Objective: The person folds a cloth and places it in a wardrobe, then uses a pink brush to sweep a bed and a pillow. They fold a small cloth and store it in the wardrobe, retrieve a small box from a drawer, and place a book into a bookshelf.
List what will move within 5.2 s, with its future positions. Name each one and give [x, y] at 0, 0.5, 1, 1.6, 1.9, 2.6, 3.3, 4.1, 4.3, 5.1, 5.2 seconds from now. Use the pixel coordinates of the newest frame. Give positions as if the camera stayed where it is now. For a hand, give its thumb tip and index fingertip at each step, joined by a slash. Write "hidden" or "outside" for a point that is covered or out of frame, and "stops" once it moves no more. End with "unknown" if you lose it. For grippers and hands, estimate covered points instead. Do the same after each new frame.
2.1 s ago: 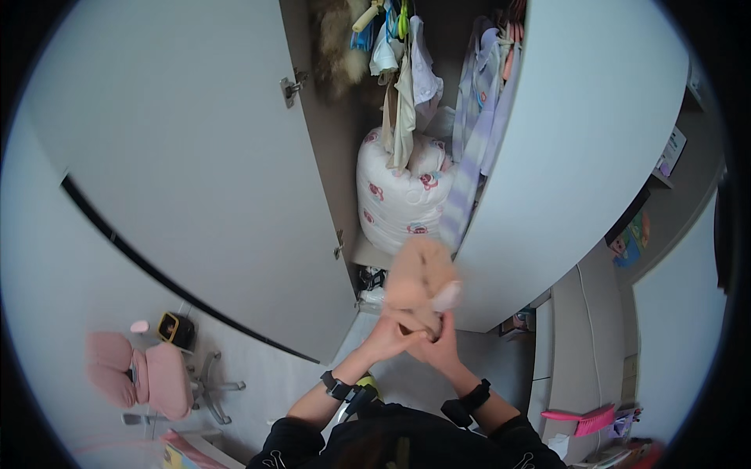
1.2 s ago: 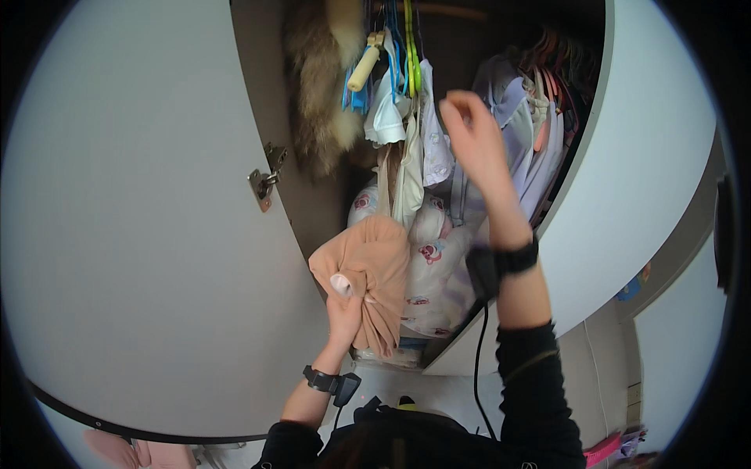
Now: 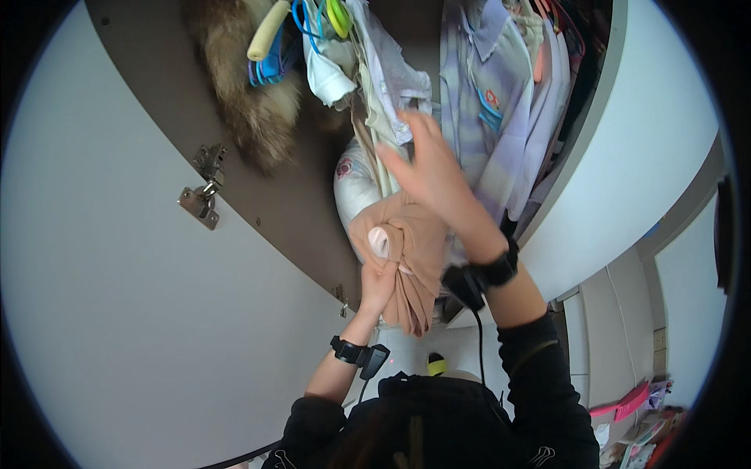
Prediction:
folded peach cloth: [402, 252] [434, 247] [437, 203] [390, 169] [393, 184] [409, 185] [404, 179] stops
white wardrobe door with black handle: [135, 293] [135, 293] [135, 293] [135, 293] [135, 293] [135, 293] [135, 293] [135, 293] [135, 293] [348, 377] [380, 352]
left hand: [394, 255]/[392, 244] [415, 261]/[410, 243] [413, 230]/[413, 208] [343, 155]/[320, 145] [351, 187]/[332, 177] [389, 223]/[375, 199] [374, 272]/[361, 243] [313, 357]/[295, 340] [267, 425]/[239, 442] [394, 419]/[373, 405] [436, 396]/[422, 378]
right hand: [385, 151]/[407, 113] [436, 262]/[486, 233] [422, 236]/[440, 213] [440, 153]/[458, 136] [418, 194]/[446, 175] [403, 215]/[416, 191] [404, 229]/[414, 198] [379, 308]/[382, 269] [387, 350]/[390, 316] [470, 434]/[497, 411] [475, 429]/[503, 404]

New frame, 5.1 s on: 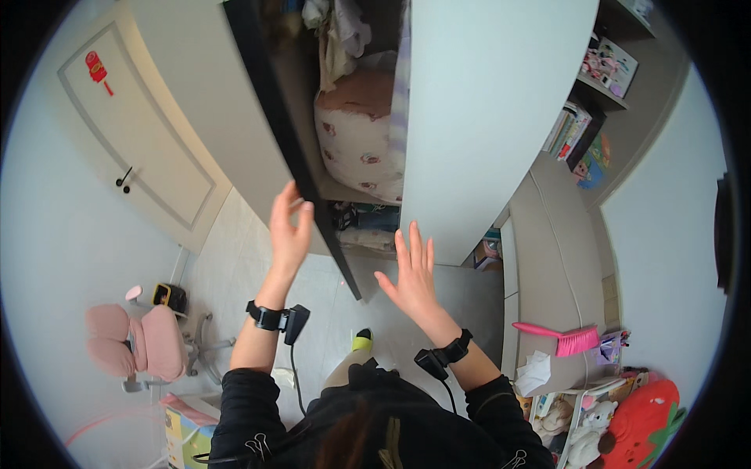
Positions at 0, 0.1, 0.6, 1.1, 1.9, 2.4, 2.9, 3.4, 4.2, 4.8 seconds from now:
white wardrobe door with black handle: [282, 135] [305, 116] [330, 64] [320, 51] [373, 129] [373, 129] hidden hidden hidden hidden
pink brush: [567, 339] [567, 339] [567, 339] [567, 339] [567, 339] [578, 339] [589, 307] [584, 280] [500, 442] outside
white wipe: [533, 373] [533, 373] [533, 373] [533, 373] [533, 373] [542, 364] [547, 370] [537, 338] [578, 371] [578, 371]
left hand: [307, 206]/[293, 184] [346, 197]/[334, 167] [395, 157]/[397, 125] [388, 150]/[397, 125] [511, 306]/[528, 287] [527, 335]/[535, 325] [545, 288]/[547, 285] [532, 264]/[536, 262] [492, 385]/[490, 383] [394, 459]/[396, 453]

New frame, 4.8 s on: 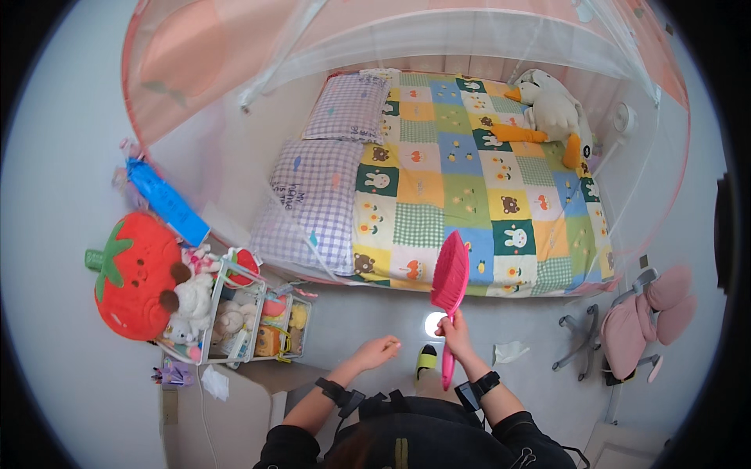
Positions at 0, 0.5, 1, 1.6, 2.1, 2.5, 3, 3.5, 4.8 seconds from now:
pink brush: [451, 287] [439, 255] [382, 194] [318, 192] [304, 165] [373, 214] [405, 256] [386, 218] [441, 190]
left hand: [398, 345]/[397, 344] [366, 266]/[362, 265] [303, 240]/[272, 238] [292, 258]/[266, 263] [292, 259]/[267, 261] [290, 264]/[267, 264] [285, 268]/[262, 268] [284, 266]/[258, 268] [352, 226]/[349, 226]
right hand: [444, 318]/[445, 307] [449, 286]/[451, 272] [399, 224]/[400, 216] [346, 191]/[340, 191] [322, 169]/[315, 163] [408, 210]/[398, 220] [440, 272]/[441, 276] [422, 247]/[414, 236] [447, 241]/[457, 227]

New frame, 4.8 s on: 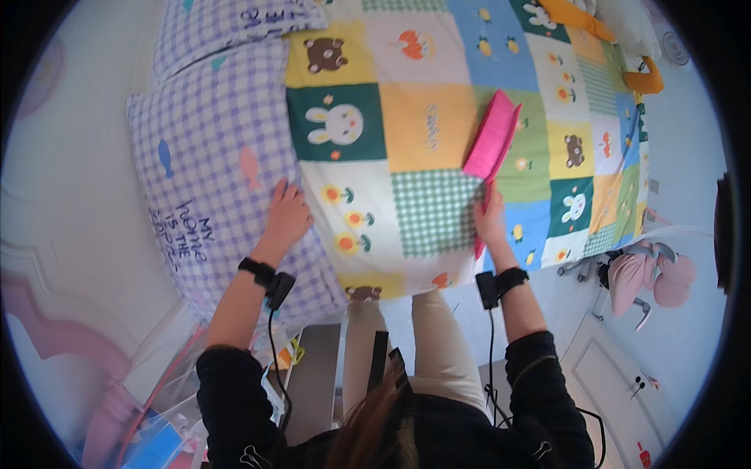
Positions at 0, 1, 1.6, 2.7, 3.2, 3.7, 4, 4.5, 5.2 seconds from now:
pink brush: [492, 152] [483, 157] [498, 149] [576, 255] [559, 320] [570, 198] [595, 317] [598, 296] [589, 141]
purple checkered pillow: [229, 193] [195, 191] [232, 177] [282, 170] stops
left hand: [310, 214]/[304, 212] [257, 262]/[248, 261] [312, 237]/[308, 230] [331, 194]/[296, 147] [391, 254]/[382, 192] [495, 221]/[501, 170] [491, 219]/[490, 167] [488, 219]/[483, 165] [488, 229]/[483, 178]
right hand: [478, 204]/[494, 179] [328, 294]/[327, 288] [470, 218]/[486, 199] [518, 293]/[531, 280] [517, 325]/[521, 321] [539, 235]/[545, 224] [558, 319]/[565, 316] [568, 302]/[577, 296] [600, 192]/[602, 185]

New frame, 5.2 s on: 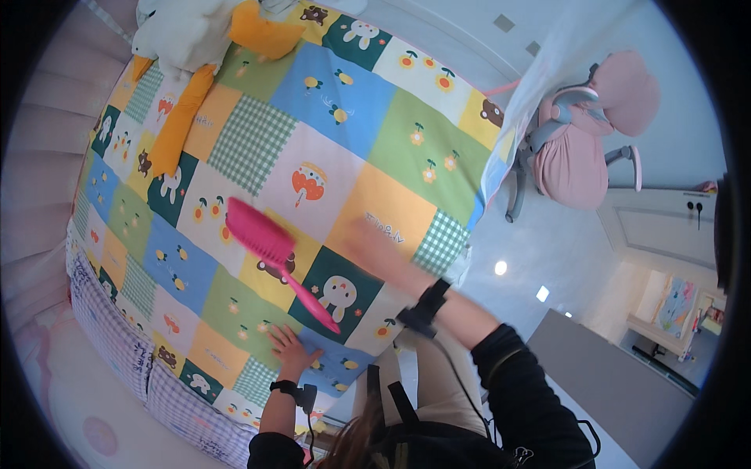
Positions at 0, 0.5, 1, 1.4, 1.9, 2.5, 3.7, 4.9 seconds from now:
pink brush: [270, 246] [237, 270] [251, 165] [303, 85] [307, 96] [370, 144] [284, 208] [382, 388]
left hand: [321, 352]/[282, 326] [285, 304]/[271, 310] [268, 252]/[261, 249] [286, 137]/[278, 137] [314, 164]/[302, 152] [319, 212]/[310, 202] [318, 287]/[298, 267] [399, 408]/[394, 403]
right hand: [357, 238]/[356, 223] [485, 132]/[491, 130] [491, 131]/[494, 131] [490, 133]/[493, 133] [489, 132]/[493, 132] [487, 132]/[490, 133] [491, 126]/[493, 125] [457, 298]/[427, 268]

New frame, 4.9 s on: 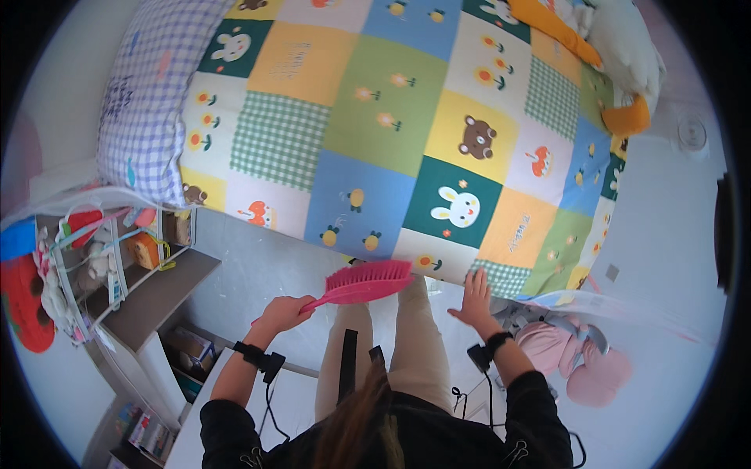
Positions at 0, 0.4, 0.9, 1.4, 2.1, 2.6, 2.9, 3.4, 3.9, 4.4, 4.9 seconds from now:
pink brush: [354, 287] [420, 185] [289, 166] [246, 220] [309, 136] [379, 105] [412, 110] [422, 126] [438, 131] outside outside
left hand: [313, 311]/[314, 302] [381, 259]/[377, 233] [321, 290]/[308, 276] [284, 300]/[278, 295] [291, 291]/[285, 285] [271, 221]/[254, 207] [278, 114]/[262, 97] [223, 16]/outside [214, 29]/[188, 13] [205, 10]/[173, 16] [204, 14]/[174, 20]
right hand: [448, 309]/[470, 272] [377, 234]/[376, 222] [337, 186]/[318, 164] [265, 221]/[270, 208] [332, 189]/[322, 160] [394, 141]/[398, 107] [419, 142]/[427, 116] [426, 157]/[435, 134] [438, 157]/[442, 146] outside outside

